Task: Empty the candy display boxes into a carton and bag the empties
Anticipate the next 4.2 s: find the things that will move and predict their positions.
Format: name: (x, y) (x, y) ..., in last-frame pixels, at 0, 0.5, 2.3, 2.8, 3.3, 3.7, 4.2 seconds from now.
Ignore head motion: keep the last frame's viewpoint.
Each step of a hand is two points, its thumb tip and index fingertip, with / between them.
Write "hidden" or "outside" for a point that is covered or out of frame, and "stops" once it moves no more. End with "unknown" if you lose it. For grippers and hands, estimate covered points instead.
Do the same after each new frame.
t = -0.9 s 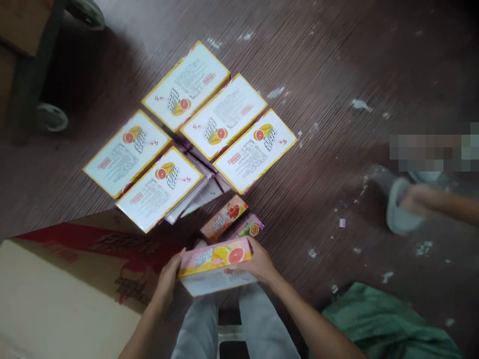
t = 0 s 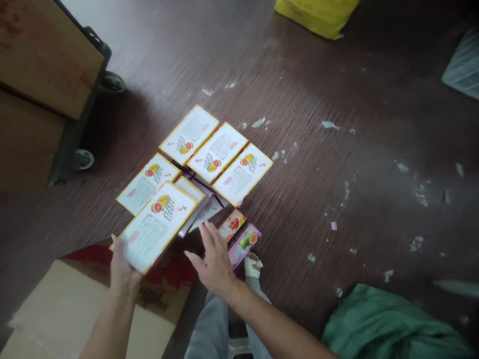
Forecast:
pink and yellow grapefruit candy box: (156, 227) (170, 215) (209, 231) (209, 231) hidden hidden hidden
purple passion fruit candy box: (244, 245) (244, 245) (242, 252) (206, 256) (198, 251) stops
left hand: (117, 238)/(134, 230) (128, 226)/(144, 220) (198, 269)/(207, 270) (182, 265)/(192, 264) unknown
right hand: (192, 250)/(201, 223) (241, 231)/(239, 224) (253, 240)/(253, 241) (235, 251)/(229, 227) (235, 243)/(238, 228) (126, 193)/(129, 181) (153, 196)/(160, 186)

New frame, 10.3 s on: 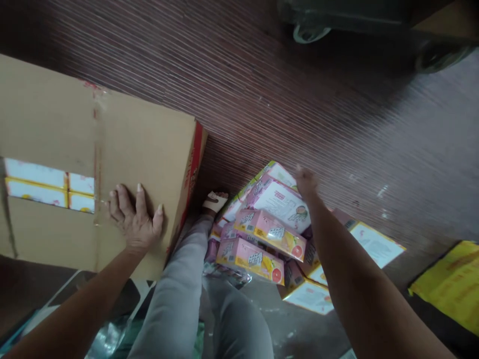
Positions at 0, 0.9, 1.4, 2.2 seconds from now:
pink and yellow grapefruit candy box: (251, 259) (241, 254) (244, 256) (256, 330)
left hand: (162, 207)/(138, 186) (164, 203)/(141, 180) (163, 203)/(141, 180) (237, 242)/(240, 209)
right hand: (296, 166)/(291, 174) (245, 264)/(253, 242) (240, 265)/(246, 248) (253, 338)/(275, 323)

